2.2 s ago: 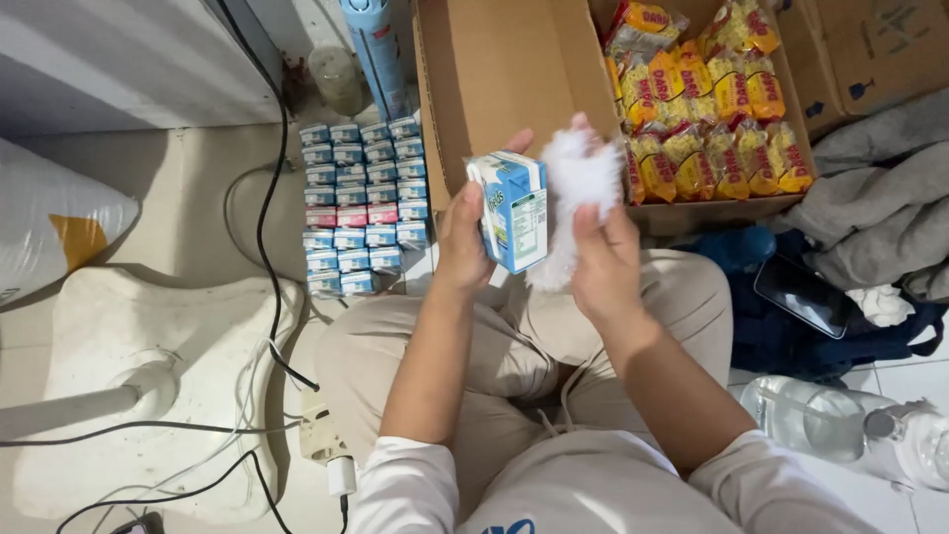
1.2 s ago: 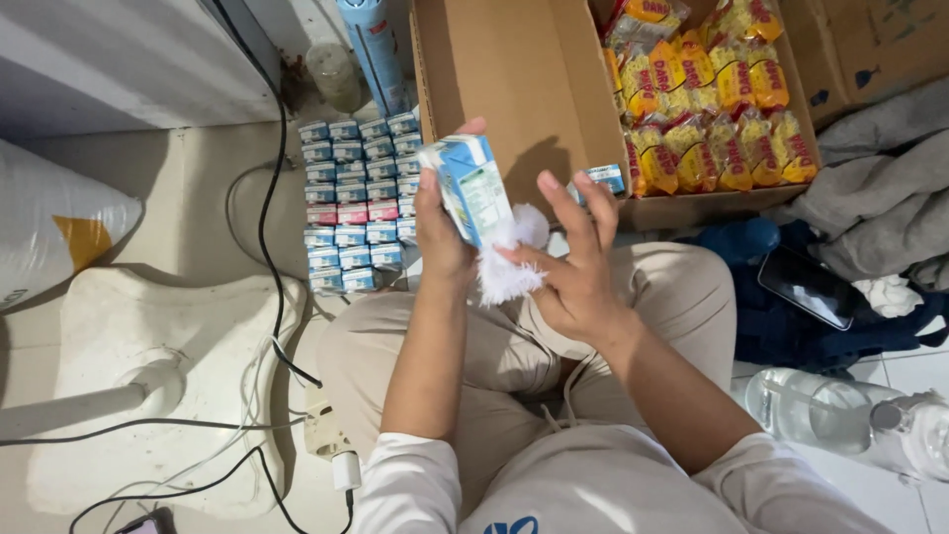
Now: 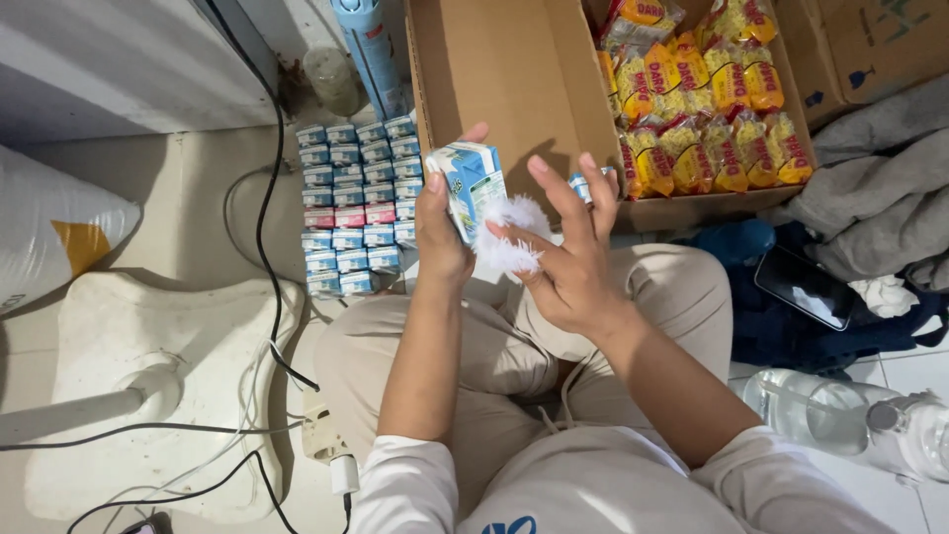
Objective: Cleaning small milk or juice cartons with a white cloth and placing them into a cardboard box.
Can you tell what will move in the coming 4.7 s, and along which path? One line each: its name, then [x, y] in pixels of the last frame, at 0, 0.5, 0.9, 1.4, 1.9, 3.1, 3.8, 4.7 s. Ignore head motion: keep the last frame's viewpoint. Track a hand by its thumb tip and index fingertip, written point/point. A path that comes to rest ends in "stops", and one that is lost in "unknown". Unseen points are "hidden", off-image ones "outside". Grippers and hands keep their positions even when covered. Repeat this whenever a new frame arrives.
white fluffy cloth: [510, 237] [500, 221] [500, 257] [566, 220] [525, 238] [540, 226] [543, 243] [516, 210]
small blue milk carton: [469, 187] [466, 183] [463, 193] [465, 199] [476, 196] [507, 192] [498, 216] [481, 193]
left hand: [430, 172]/[484, 151] [434, 176]/[484, 155] [419, 177]/[468, 137] [417, 174]/[477, 128] [434, 171]/[482, 132] [501, 260]/[503, 159] [462, 208]/[553, 187] [445, 190]/[533, 140]
right hand: [511, 267]/[482, 226] [499, 250]/[475, 207] [507, 295]/[474, 250] [615, 200]/[593, 184] [526, 227]/[525, 255] [519, 263]/[532, 261] [515, 300]/[541, 267] [476, 279]/[496, 245]

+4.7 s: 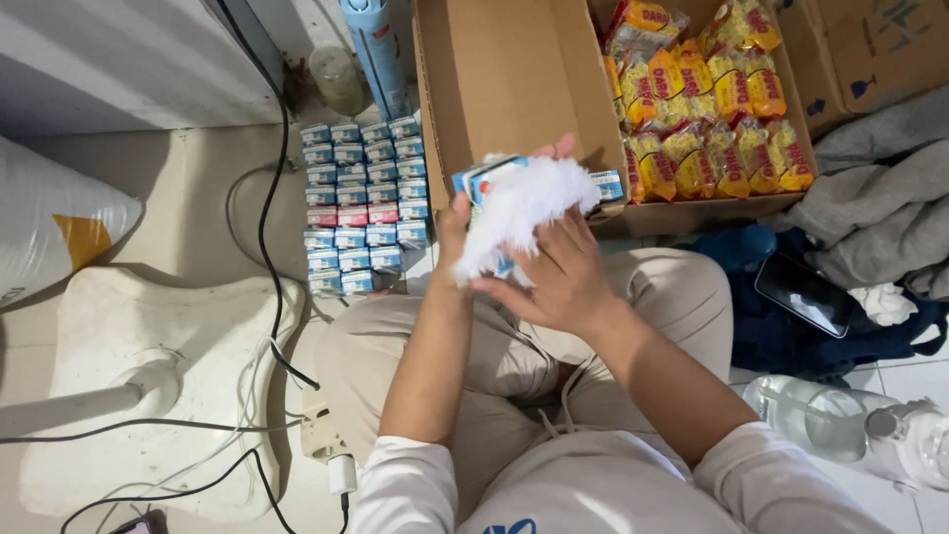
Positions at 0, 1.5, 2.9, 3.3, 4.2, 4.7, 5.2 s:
white fluffy cloth: [522, 211] [530, 177] [549, 211] [523, 231] [526, 233] [588, 169] [609, 151]
small blue milk carton: [486, 193] [479, 218] [494, 198] [474, 198] [481, 211] [495, 193] [508, 199]
left hand: [451, 189]/[539, 141] [442, 177]/[486, 177] [470, 185]/[501, 175] [449, 194]/[479, 178] [470, 210]/[490, 206] [517, 218]/[495, 157] [536, 216]/[504, 159]
right hand: [480, 279]/[501, 245] [476, 262]/[490, 201] [498, 266]/[530, 236] [512, 294]/[507, 274] [517, 289]/[512, 277] [560, 231]/[549, 208] [547, 208]/[565, 206]

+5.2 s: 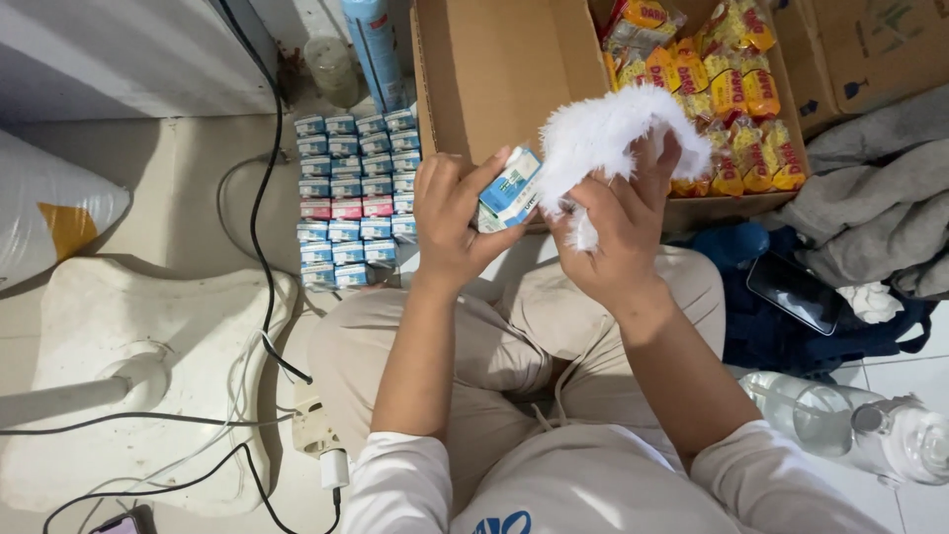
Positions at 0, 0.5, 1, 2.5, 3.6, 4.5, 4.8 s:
white fluffy cloth: [611, 141] [624, 139] [603, 146] [564, 171] [530, 181] [558, 171] [520, 175]
small blue milk carton: [509, 190] [507, 193] [504, 191] [505, 194] [506, 209] [481, 178] [498, 179]
left hand: [538, 207]/[505, 148] [534, 211]/[501, 156] [532, 223]/[503, 153] [533, 228]/[501, 156] [551, 211]/[515, 176] [445, 175]/[468, 141] [466, 174]/[484, 131]
right hand: [548, 199]/[566, 197] [570, 189]/[562, 201] [546, 214]/[539, 209] [532, 220]/[534, 220] [547, 195]/[539, 200] [600, 148]/[608, 137] [537, 187]/[534, 168]

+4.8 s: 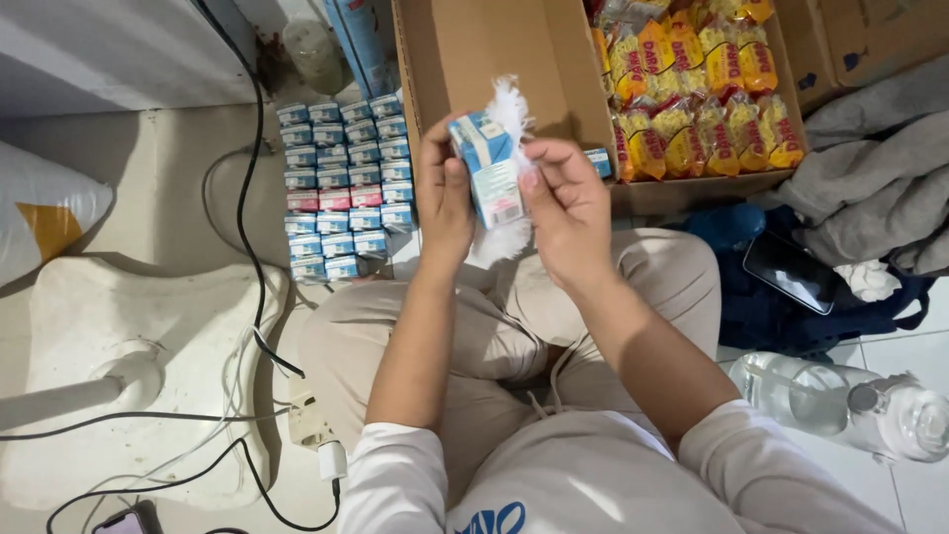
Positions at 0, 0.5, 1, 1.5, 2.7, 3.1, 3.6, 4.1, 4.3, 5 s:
white fluffy cloth: [510, 163] [487, 169] [487, 185] [548, 140] [610, 351] [612, 351] [608, 349] [605, 345] [606, 341] [603, 333]
small blue milk carton: [488, 168] [450, 155] [445, 152] [487, 184] [564, 110] [555, 157] [575, 177] [585, 171] stops
small blue milk carton: [341, 267] [341, 267] [341, 267] [341, 267] [341, 267] [341, 267] [341, 267] [341, 267] [344, 261] [356, 238]
left hand: [455, 163]/[472, 118] [416, 156]/[464, 156] [412, 156]/[448, 131] [453, 157]/[481, 153] [559, 140]/[547, 101] [548, 185]/[534, 147] [562, 203]/[556, 160] [368, 187]/[344, 169] [384, 258]/[375, 232] [366, 264]/[378, 261]
right hand: [527, 175]/[524, 156] [475, 232]/[465, 192] [483, 234]/[458, 204] [565, 152]/[574, 128] [611, 314]/[593, 298] [602, 306]/[588, 296] [596, 302]/[584, 295] [595, 301]/[585, 294] [592, 299]/[580, 293] [590, 294]/[579, 283]

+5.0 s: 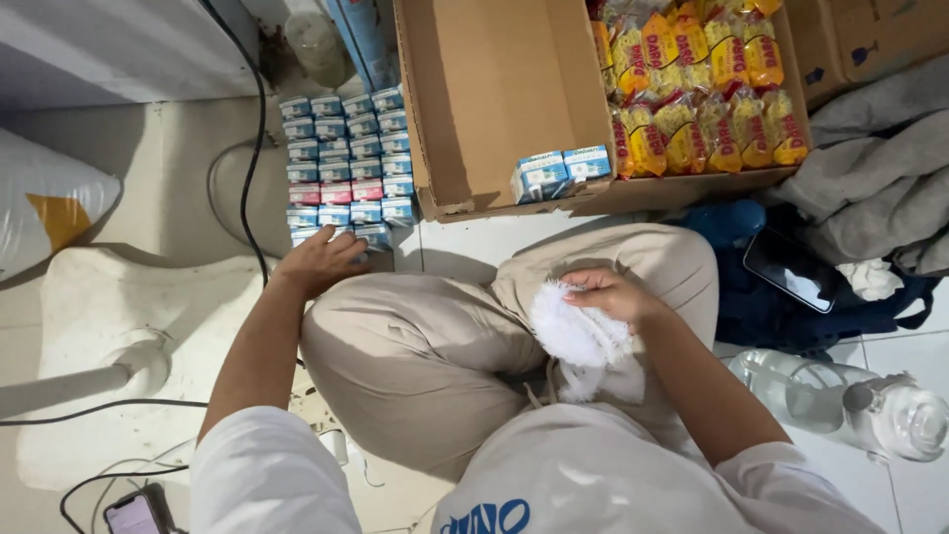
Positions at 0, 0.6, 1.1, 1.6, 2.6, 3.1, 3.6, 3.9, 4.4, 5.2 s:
white fluffy cloth: [584, 335] [585, 334] [609, 183] [468, 160] [500, 215] [488, 197] [492, 201] [487, 221] [534, 200] [491, 215]
small blue milk carton: [338, 237] [344, 211] [456, 171] [454, 201] [464, 198] [455, 171] [458, 171] [448, 180] [454, 194] [462, 203]
left hand: [346, 265]/[358, 261] [356, 238]/[321, 199] [412, 183]/[443, 106] [435, 147]/[475, 144] [441, 170]/[482, 135] [454, 175]/[485, 162] [463, 187]/[475, 139] [421, 180]/[436, 121] [402, 170]/[463, 119] [424, 176]/[467, 175]
right hand: [572, 296]/[562, 284] [591, 284]/[578, 274] [674, 189]/[671, 148] [483, 231]/[472, 205] [529, 241]/[529, 239] [502, 204]/[489, 220] [500, 205]/[518, 161] [492, 221]/[505, 185] [558, 196]/[577, 176] [511, 217]/[507, 212]

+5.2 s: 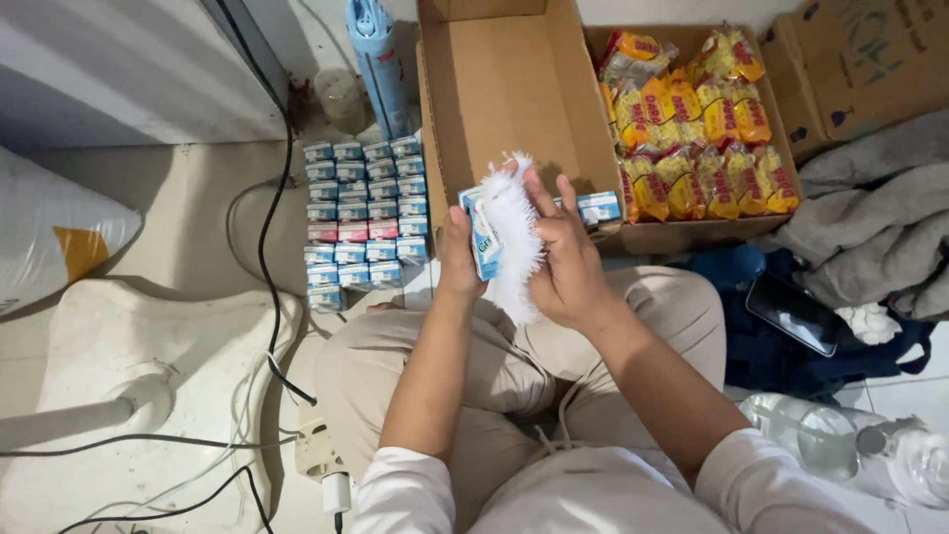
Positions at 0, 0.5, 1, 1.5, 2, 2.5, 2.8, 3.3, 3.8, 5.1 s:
white fluffy cloth: [513, 240] [513, 244] [512, 235] [506, 231] [505, 237] [502, 256] [505, 227] [515, 219] [517, 223] [493, 234]
small blue milk carton: [482, 230] [484, 223] [483, 228] [476, 231] [480, 231] [473, 217] [478, 231] [483, 230] [480, 227] [479, 186]
left hand: [449, 205]/[486, 205] [445, 189]/[499, 172] [450, 203]/[489, 199] [447, 195]/[489, 217] [451, 190]/[508, 191] [435, 180]/[499, 179] [446, 201]/[489, 212] [450, 198]/[494, 216] [441, 192]/[488, 205] [449, 183]/[491, 157]
right hand: [532, 242]/[528, 238] [531, 251]/[524, 237] [536, 238]/[533, 237] [529, 226]/[521, 228] [526, 243]/[523, 244] [532, 257]/[522, 264] [535, 233]/[524, 241] [545, 205]/[532, 216] [540, 208]/[533, 221] [522, 256]/[509, 265]

